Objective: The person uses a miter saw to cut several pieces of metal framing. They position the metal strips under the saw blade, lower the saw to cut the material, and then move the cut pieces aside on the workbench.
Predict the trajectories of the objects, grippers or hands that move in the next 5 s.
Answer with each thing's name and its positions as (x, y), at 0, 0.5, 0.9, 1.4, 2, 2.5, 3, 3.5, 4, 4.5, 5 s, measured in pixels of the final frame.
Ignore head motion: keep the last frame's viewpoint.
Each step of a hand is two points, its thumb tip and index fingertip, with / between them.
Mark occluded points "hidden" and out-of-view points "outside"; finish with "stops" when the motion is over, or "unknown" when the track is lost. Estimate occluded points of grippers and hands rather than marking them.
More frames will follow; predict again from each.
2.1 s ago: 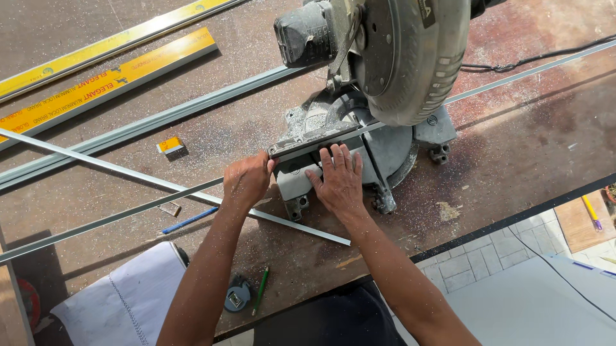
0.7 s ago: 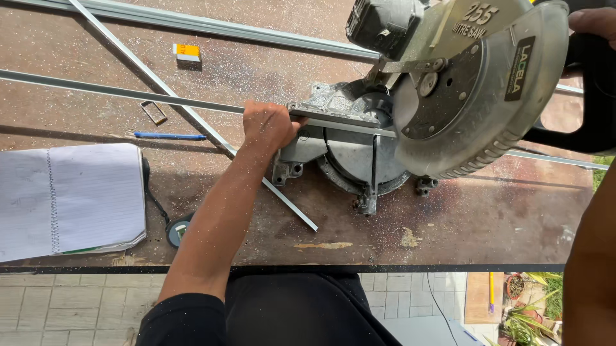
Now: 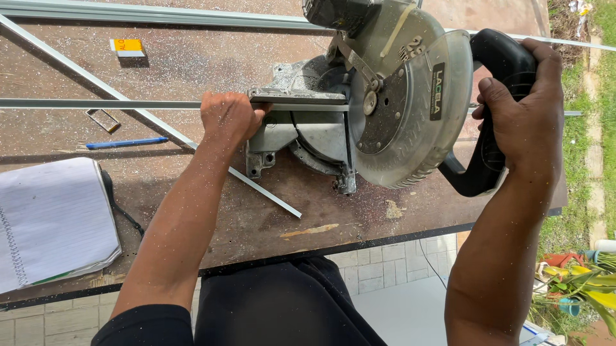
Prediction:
miter saw: (399, 106) (395, 108) (394, 108) (391, 109) (386, 110) (383, 109) (389, 102) (383, 51) (385, 50) (402, 56) (411, 60)
long aluminum strip: (173, 105) (176, 104) (176, 104) (173, 104) (168, 102) (148, 99) (103, 117) (12, 216) outside (108, 109) (133, 102)
left hand: (262, 110)/(239, 115) (261, 109)/(237, 113) (262, 110)/(236, 112) (262, 109)/(239, 110) (260, 107)/(239, 109) (259, 105)/(238, 103) (264, 110)/(237, 119) (182, 185)/(134, 207) (179, 183)/(146, 196) (252, 107)/(229, 112) (259, 105)/(239, 112)
right hand: (486, 83)/(516, 44) (484, 89)/(515, 54) (482, 92)/(515, 55) (479, 96)/(513, 59) (468, 106)/(506, 75) (468, 105)/(506, 77) (482, 114)/(530, 82) (535, 4)/(522, 15) (526, 27)/(511, 39) outside outside/(522, 6)

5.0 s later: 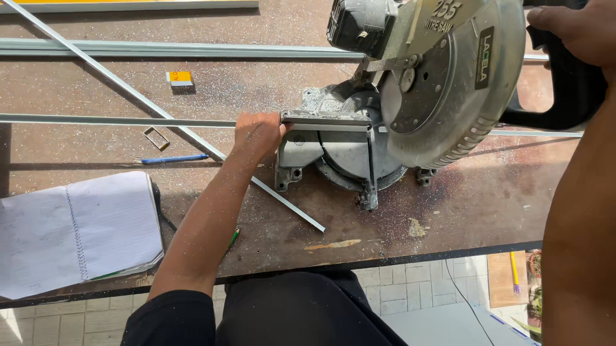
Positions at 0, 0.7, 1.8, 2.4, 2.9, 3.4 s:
miter saw: (433, 82) (417, 131) (413, 133) (414, 129) (410, 132) (405, 135)
long aluminum strip: (183, 122) (207, 124) (210, 123) (206, 123) stops
right hand: (526, 14)/(542, 32) (504, 107)/(536, 85) (491, 124)/(526, 97) (496, 118)/(530, 85) (489, 125)/(523, 96) (482, 134)/(518, 107)

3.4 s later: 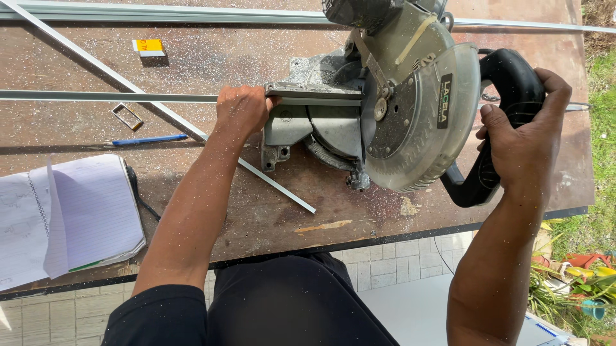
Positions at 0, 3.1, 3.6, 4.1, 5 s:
miter saw: (406, 111) hidden (410, 46) stops
long aluminum strip: (183, 98) (155, 119) (155, 119) (306, 206) (473, 119)
short aluminum strip: hidden (157, 135) (181, 145) stops
left hand: (271, 98)/(255, 104) (240, 198)/(254, 192) (258, 184)/(269, 183) (476, 194)/(492, 196) (482, 111)/(492, 108)

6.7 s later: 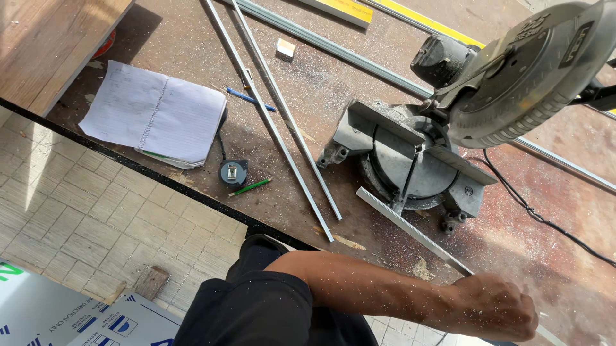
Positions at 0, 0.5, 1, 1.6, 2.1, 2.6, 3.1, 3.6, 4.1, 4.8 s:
long aluminum strip: (452, 261) (411, 262) (400, 248) (441, 263) (433, 238) (429, 235) (476, 190) (523, 310) outside (546, 189)
left hand: (505, 303)/(506, 314) (466, 334)/(463, 337) (458, 315)/(449, 323) (334, 161)/(325, 130) (341, 122)/(327, 102) (337, 107)/(327, 96) (348, 126)/(352, 98) (377, 157)/(373, 156) (382, 176)/(389, 172) (459, 183)/(472, 180)

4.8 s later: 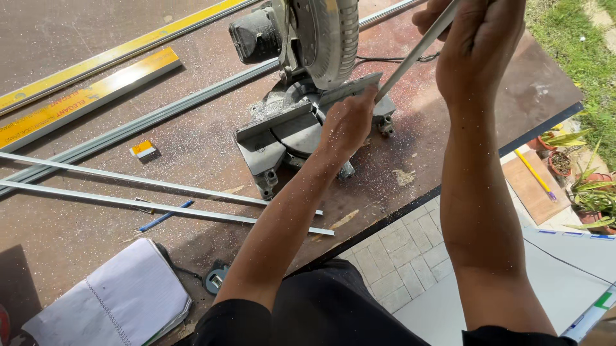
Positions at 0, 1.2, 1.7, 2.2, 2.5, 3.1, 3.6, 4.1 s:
long aluminum strip: (421, 46) outside (480, 131) (506, 177) (418, 179) (294, 196) (171, 233) (159, 180)
left hand: (368, 105)/(372, 93) (370, 74)/(371, 70) (411, 157)/(421, 144) (465, 175)/(458, 183) (380, 191)/(381, 191) (157, 289)/(148, 311) (244, 187)/(233, 205) (238, 145)/(225, 164)
right hand: outside/(451, 2) (436, 30)/(434, 18) outside (565, 172)/(571, 164) (429, 178)/(434, 171) (355, 152)/(346, 156) (292, 160)/(285, 162) (274, 146)/(278, 135)

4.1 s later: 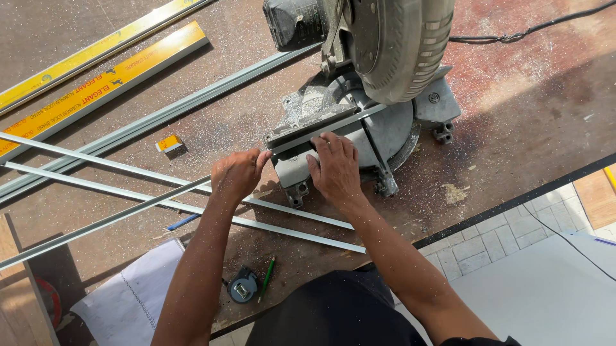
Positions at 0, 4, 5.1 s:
miter saw: (385, 67) hidden (397, 117)
long aluminum strip: (183, 190) (216, 175) (199, 179)
left hand: (268, 152)/(253, 168) (293, 144)/(263, 158) (288, 143)/(266, 154)

